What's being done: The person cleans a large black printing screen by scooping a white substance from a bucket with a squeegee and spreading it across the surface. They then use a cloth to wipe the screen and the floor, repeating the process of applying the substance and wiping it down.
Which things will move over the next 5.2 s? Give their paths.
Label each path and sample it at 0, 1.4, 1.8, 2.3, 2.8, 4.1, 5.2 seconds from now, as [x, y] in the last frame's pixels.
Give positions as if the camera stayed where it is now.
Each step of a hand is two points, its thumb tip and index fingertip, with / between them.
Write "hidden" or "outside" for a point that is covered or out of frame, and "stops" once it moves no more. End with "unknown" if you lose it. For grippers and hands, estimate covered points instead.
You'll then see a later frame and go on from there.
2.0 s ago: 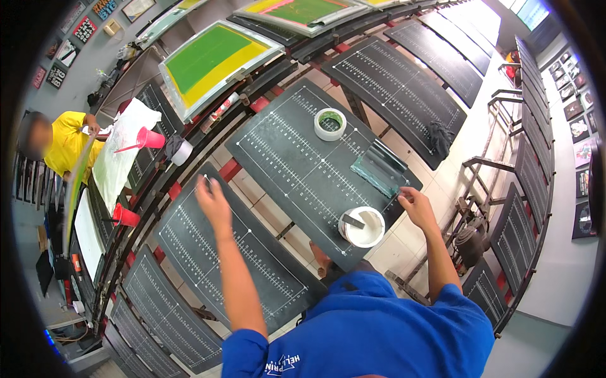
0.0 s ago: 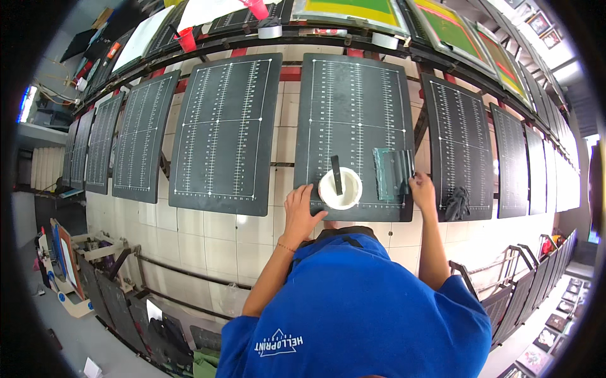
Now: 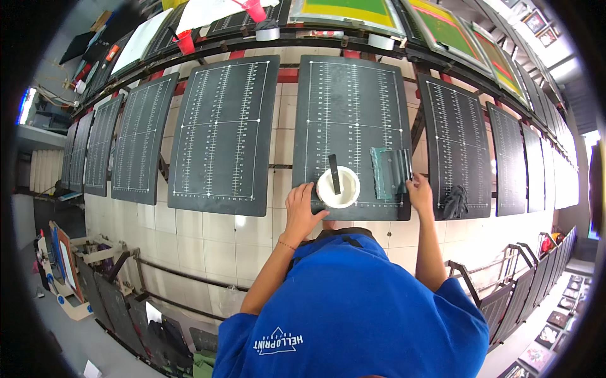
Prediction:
white paint-stained tub: [338, 188] [351, 177] [344, 172] [347, 173] [342, 160] [254, 152] [286, 136]
long black spatula: [334, 174] [373, 160] [377, 162] [371, 162] [375, 167] [341, 169] [320, 146]
left hand: [325, 211]/[311, 185] [344, 206]/[327, 166] [335, 198]/[319, 166] [338, 196]/[324, 155] [331, 185]/[323, 145] [263, 179]/[240, 152] [283, 165]/[269, 124]
right hand: [408, 181]/[415, 172] [379, 145]/[379, 154] [388, 151]/[388, 155] [380, 156]/[380, 157] [395, 161]/[388, 164] [355, 207]/[355, 195] [364, 160]/[362, 163]

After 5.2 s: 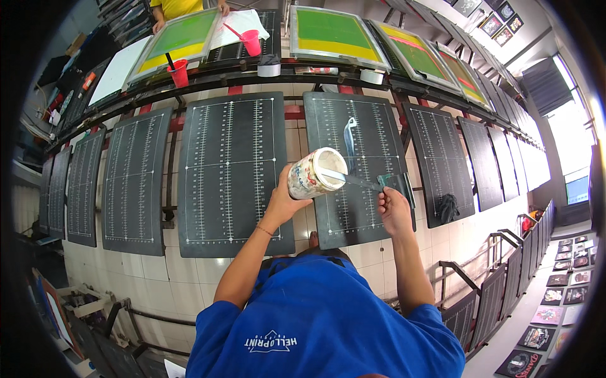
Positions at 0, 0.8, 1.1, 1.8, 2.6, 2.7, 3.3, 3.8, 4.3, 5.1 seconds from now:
white paint-stained tub: [316, 174] [302, 161] [265, 179] [223, 206] [125, 207] [123, 204] [124, 216] [119, 222] stops
long black spatula: [352, 180] [381, 137] [369, 183] [346, 211] [120, 185] [116, 180] [108, 208] [102, 212] stops
left hand: [311, 202]/[292, 163] [306, 193]/[279, 170] [278, 209]/[249, 187] [234, 232]/[213, 202] [147, 218]/[127, 215] [143, 214]/[126, 213] [144, 219]/[126, 233] [170, 258]/[155, 260] [216, 272]/[198, 270] [264, 278]/[243, 272]
right hand: [386, 187]/[385, 191] [386, 169]/[384, 160] [366, 211]/[365, 202] [371, 231]/[374, 222] [265, 217]/[270, 203] [278, 225]/[282, 212] [278, 231]/[280, 219] [273, 227]/[273, 215] [343, 186]/[336, 176] [369, 247]/[365, 243]

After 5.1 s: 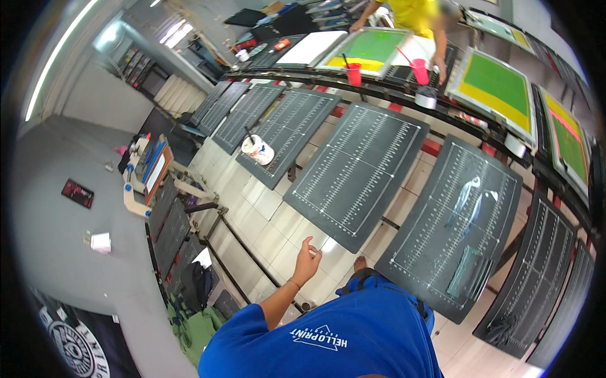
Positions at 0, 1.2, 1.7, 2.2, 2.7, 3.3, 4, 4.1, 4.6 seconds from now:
squeegee with green blade and black handle: [469, 274] [469, 274] [469, 274] [469, 274] [469, 273] [495, 186] [444, 261] [432, 272] [460, 172]
left hand: [320, 253]/[312, 237] [313, 274]/[306, 263] [313, 281]/[306, 270] [317, 276]/[310, 267] [342, 259]/[338, 253] [308, 298]/[307, 298] [316, 270]/[315, 270] [317, 270]/[316, 269] [310, 280]/[309, 280]
right hand: [414, 303]/[415, 299] [532, 352]/[545, 332] unknown

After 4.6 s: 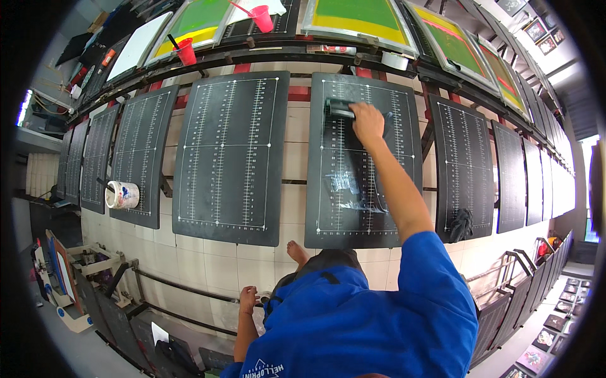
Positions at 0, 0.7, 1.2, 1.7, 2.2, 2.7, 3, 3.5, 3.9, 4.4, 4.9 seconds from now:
squeegee with green blade and black handle: [343, 110] [354, 91] [366, 201] [363, 170] [357, 183] [391, 138] [363, 183] [390, 97] [399, 195] [402, 209] [401, 216]
left hand: [255, 286]/[253, 286] [256, 278]/[256, 278] [255, 282]/[258, 284] [250, 279]/[251, 281] [255, 288]/[257, 294] [249, 272]/[251, 281] [261, 275]/[261, 279] [251, 283]/[254, 285] [260, 269]/[261, 272] [242, 276]/[243, 278] [238, 278]/[241, 278]
right hand: [359, 121]/[352, 110] [362, 103]/[362, 98] [382, 215]/[374, 195] [376, 183]/[375, 165] [364, 195]/[361, 175] [398, 154]/[392, 135] [372, 196]/[366, 176] [404, 110]/[396, 96] [404, 214]/[404, 193] [403, 226]/[408, 208] [402, 230]/[406, 217]

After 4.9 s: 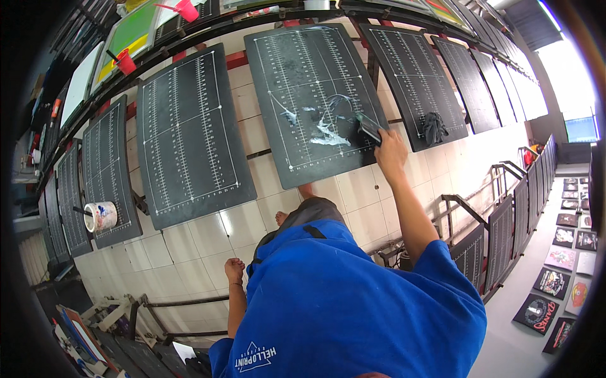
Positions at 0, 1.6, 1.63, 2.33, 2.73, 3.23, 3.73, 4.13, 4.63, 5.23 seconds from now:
squeegee with green blade and black handle: [370, 130] [366, 132] [364, 135] [302, 151] [361, 130] [317, 137] [326, 169] [306, 94] [286, 123] [286, 111]
left hand: [237, 260]/[240, 258] [334, 265]/[338, 265] [337, 265]/[340, 264] [344, 265]/[347, 263] [353, 264]/[356, 262] [343, 261]/[352, 258] [354, 262]/[355, 260] [345, 274]/[349, 272] [343, 277]/[347, 277] [308, 273]/[311, 274]
right hand: [378, 148]/[377, 134] [379, 130]/[362, 128] [380, 132]/[363, 131] [318, 147]/[299, 147] [379, 122]/[359, 125] [337, 129]/[317, 131] [342, 167]/[323, 168] [327, 94]/[309, 88] [303, 118]/[288, 116] [302, 113]/[285, 105]

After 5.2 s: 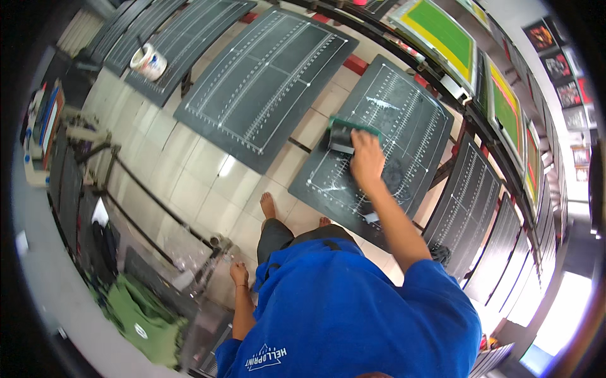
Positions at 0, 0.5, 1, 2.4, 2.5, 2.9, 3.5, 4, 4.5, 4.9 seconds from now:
squeegee with green blade and black handle: [351, 136] [349, 144] [392, 77] [383, 88] [395, 75] [394, 158] [427, 127] [402, 87] [421, 96] [395, 159]
left hand: [241, 261]/[243, 263] [204, 211]/[206, 216] [199, 220]/[199, 231] [216, 209]/[218, 217] [215, 211]/[217, 216] [226, 216]/[225, 217] [216, 204]/[218, 209] [219, 193]/[219, 205] [225, 196]/[223, 205] [236, 198]/[235, 201]
right hand: [361, 150]/[355, 131] [351, 168]/[354, 143] [395, 92]/[397, 75] [391, 101]/[392, 88] [403, 90]/[403, 76] [393, 181]/[402, 158] [424, 142]/[431, 131] [403, 95]/[407, 89] [432, 111]/[428, 95] [400, 178]/[403, 156]

